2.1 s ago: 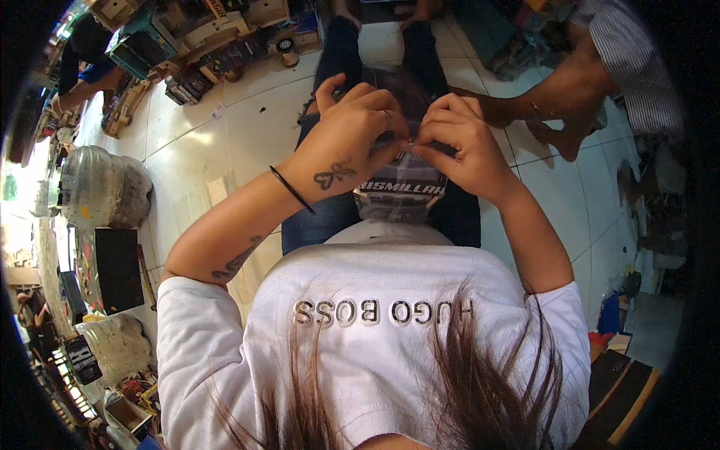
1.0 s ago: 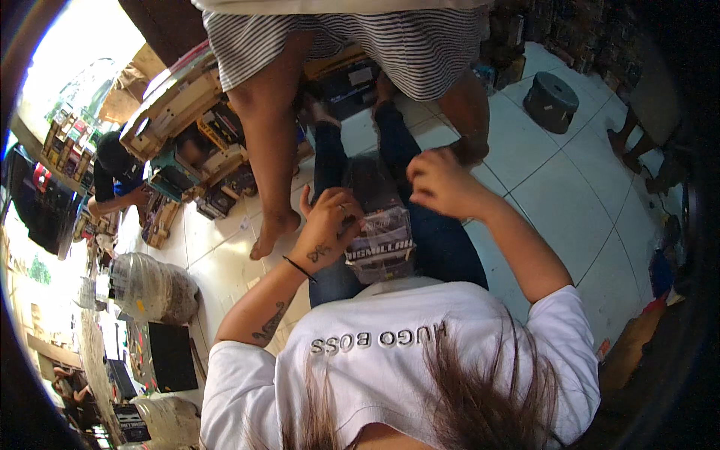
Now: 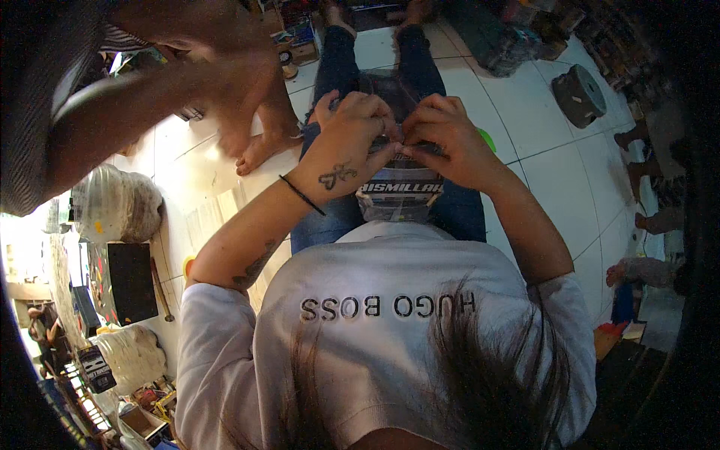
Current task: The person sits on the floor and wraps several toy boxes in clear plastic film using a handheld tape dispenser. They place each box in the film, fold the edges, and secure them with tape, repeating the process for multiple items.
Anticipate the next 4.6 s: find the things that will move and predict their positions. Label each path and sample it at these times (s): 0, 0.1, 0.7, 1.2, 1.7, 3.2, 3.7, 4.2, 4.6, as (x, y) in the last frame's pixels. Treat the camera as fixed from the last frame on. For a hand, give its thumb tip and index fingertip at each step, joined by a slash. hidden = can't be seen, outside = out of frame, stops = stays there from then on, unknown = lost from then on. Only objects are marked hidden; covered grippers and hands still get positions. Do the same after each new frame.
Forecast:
dark toy bus in clear plastic wrap: (397, 152) (397, 150) (396, 150) (397, 148) (398, 146) (408, 96) (400, 98) (410, 105) (407, 106)
green and orange tape dispenser: (484, 142) (484, 142) (484, 142) (484, 142) (484, 142) (514, 103) (487, 95) (508, 193) (492, 210)
left hand: (391, 147)/(389, 143) (391, 146)/(390, 141) (394, 149)/(389, 141) (394, 151)/(393, 144) (366, 184)/(376, 141) (455, 178)/(466, 133) (450, 178)/(463, 136) (449, 181)/(461, 140) (447, 182)/(467, 145)
right hand: (408, 157)/(407, 142) (408, 156)/(406, 141) (408, 150)/(409, 140) (427, 151)/(438, 140) (414, 152)/(423, 151) (536, 104)/(534, 71) (502, 87)/(490, 66) (523, 219)/(529, 179) (506, 228)/(511, 195)

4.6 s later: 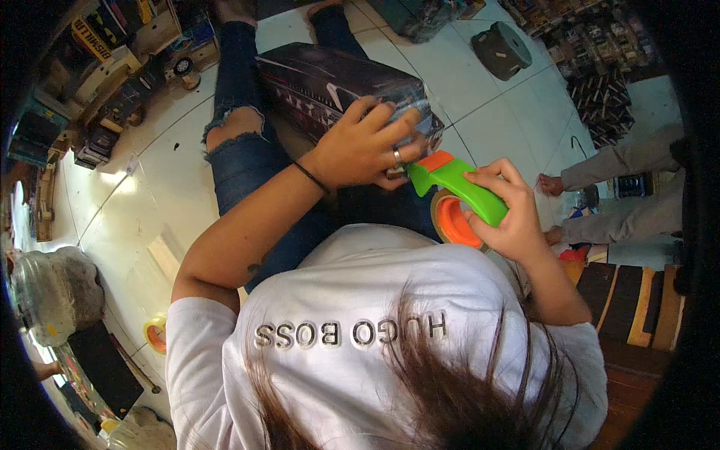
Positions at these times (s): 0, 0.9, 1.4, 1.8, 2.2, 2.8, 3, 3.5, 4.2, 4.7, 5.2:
dark toy bus in clear plastic wrap: (341, 99) (362, 73) (461, 2) outside outside (375, 28) (353, 32) (371, 10) (576, 6) (528, 71) (488, 52)
green and orange tape dispenser: (459, 200) (429, 151) (439, 152) stops
left hand: (399, 176)/(419, 134) (301, 184)/(371, 112) (340, 108)/(349, 7) (250, 102)/(241, 32) (245, 122)/(238, 58) (210, 147)/(209, 118) (213, 146)/(212, 122) (208, 95)/(219, 70) (379, 7)/(374, 15) (468, 50)/(465, 69) (447, 47)/(431, 37)
right hand: (476, 214)/(475, 180) (432, 152)/(425, 130) outside/(362, 14) (410, 91)/(408, 51) (372, 111)/(358, 91) (389, 147)/(344, 92) (376, 184)/(343, 108) (323, 155)/(323, 77) (511, 71)/(473, 31) (487, 123)/(485, 122) (468, 85)/(468, 93)

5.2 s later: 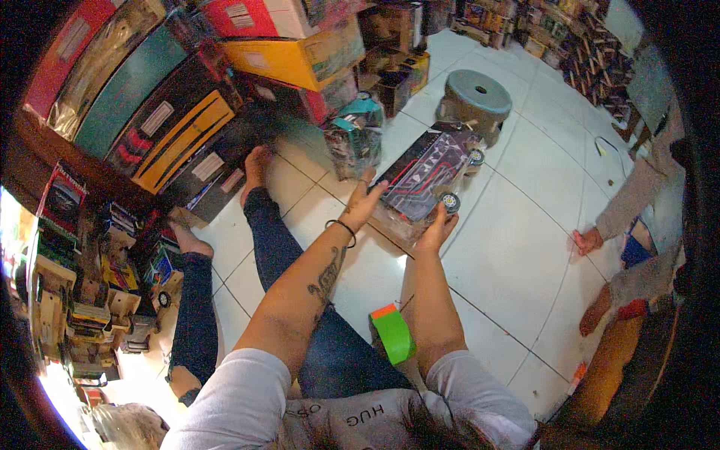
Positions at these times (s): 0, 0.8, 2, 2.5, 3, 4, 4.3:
green wooden toy bus: (51, 290) (45, 308) (168, 323) (212, 348) (198, 363) stops
clear plastic bag: (237, 444) (237, 444) (237, 444) (237, 444) (208, 444) (174, 439) (171, 443)
left hand: (387, 182)/(373, 167) (106, 403)/(90, 411) (207, 324)/(189, 280) (263, 395)/(215, 357) (222, 432)/(221, 435) (166, 441)/(189, 443) (172, 447)/(188, 443)
right hand: (441, 204)/(451, 204) (64, 309)/(33, 291) (202, 273)/(185, 232) (293, 258)/(290, 259) (254, 328)/(259, 282) (186, 436)/(181, 417) (178, 427)/(183, 432)

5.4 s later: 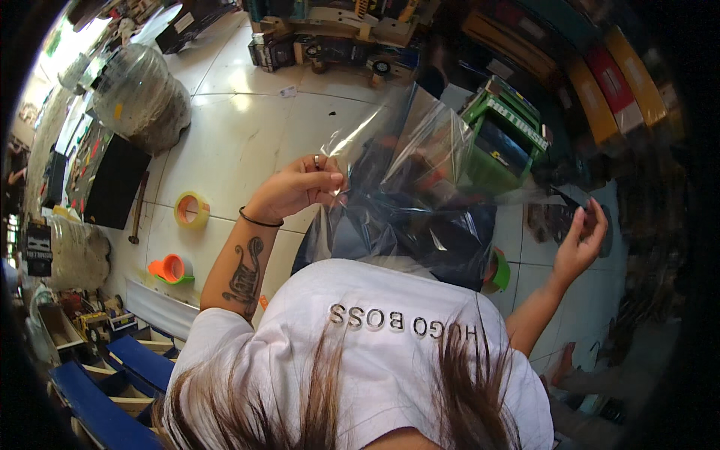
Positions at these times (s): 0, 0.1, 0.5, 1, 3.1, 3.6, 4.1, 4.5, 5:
green wooden toy bus: (489, 144) (489, 144) (489, 144) (489, 144) (489, 144) (489, 144) (469, 154) (477, 169) (478, 183)
clear plastic bag: (422, 180) (430, 172) (526, 184) (607, 247) (530, 60) (517, 82) (528, 182) (530, 172) (488, 174)
left hand: (337, 171)/(336, 180) (365, 173)/(354, 186) (502, 134)/(499, 155) (576, 231)/(597, 195) (463, 59)/(458, 62) (431, 115)/(440, 98) (419, 129)/(413, 128) (418, 130)/(420, 134) (402, 143)/(401, 145)
right hand: (575, 214)/(582, 206) (547, 219)/(545, 210) (534, 236)/(535, 238) (623, 250)/(627, 250) (539, 104)/(532, 107) (528, 182)/(526, 181) (479, 191)/(478, 189) (470, 169)/(469, 172) (462, 205)/(455, 210)

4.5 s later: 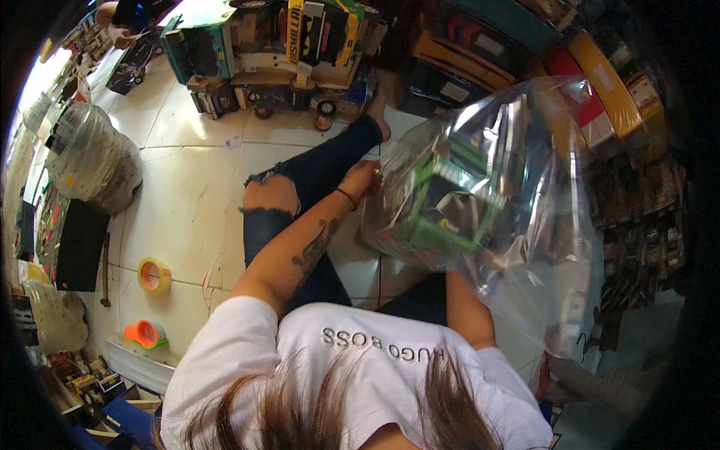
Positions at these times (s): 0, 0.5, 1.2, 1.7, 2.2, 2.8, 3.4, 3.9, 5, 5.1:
green wooden toy bus: (439, 202) (442, 214) (378, 186) (415, 230) (419, 233) (419, 233) (519, 189) (473, 222) (438, 223) (451, 244)
clear plastic bag: (495, 202) (450, 209) (384, 162) (417, 218) (425, 221) (436, 212) (518, 166) (466, 203) (423, 227) (462, 247)
left hand: (375, 169)/(378, 172) (359, 182)/(359, 183) (367, 244)/(355, 217) (320, 170)/(289, 79) (285, 134)/(278, 133) (260, 136)/(258, 130) (297, 138)/(296, 109) (482, 162)/(474, 168) (367, 187)/(401, 174) (429, 211)/(452, 191)
right hand: (431, 205)/(431, 207) (425, 246)/(419, 250) (395, 214)/(417, 204) (475, 259)/(505, 239) (551, 208)/(538, 206) (563, 200)/(549, 200) (644, 114)/(634, 114) (460, 136)/(474, 125) (542, 206)/(554, 206) (541, 231)/(560, 217)

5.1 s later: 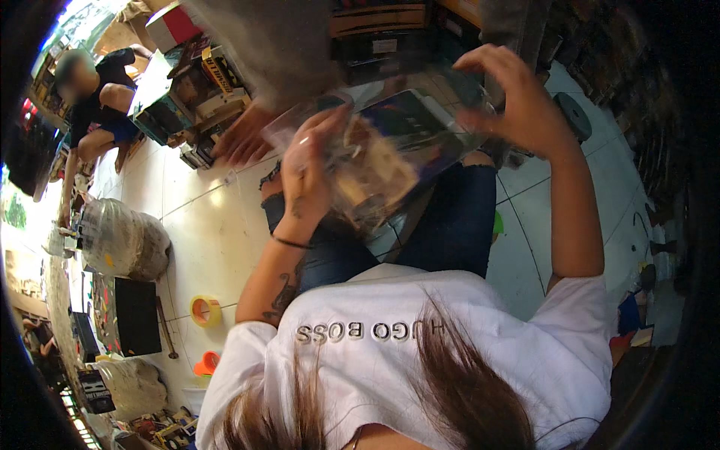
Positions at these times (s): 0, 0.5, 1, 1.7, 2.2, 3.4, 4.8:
green wooden toy bus: (388, 157) (451, 183) (435, 183) (382, 200) (373, 175) (383, 55) (312, 166)
clear plastic bag: (377, 148) (448, 172) (419, 166) (369, 170) (367, 162) (380, 42) (306, 156)
left hand: (315, 133)/(345, 112) (380, 185)/(366, 100) (251, 142)/(251, 138) (349, 115)/(347, 88) (343, 110)/(324, 106) (272, 116)/(237, 64) (234, 167)/(257, 155)
right hand: (453, 97)/(466, 75) (565, 86)/(562, 103) (588, 114)/(568, 125) (474, 188)/(449, 125) (454, 181)/(445, 128) outside (370, 161)/(381, 149)

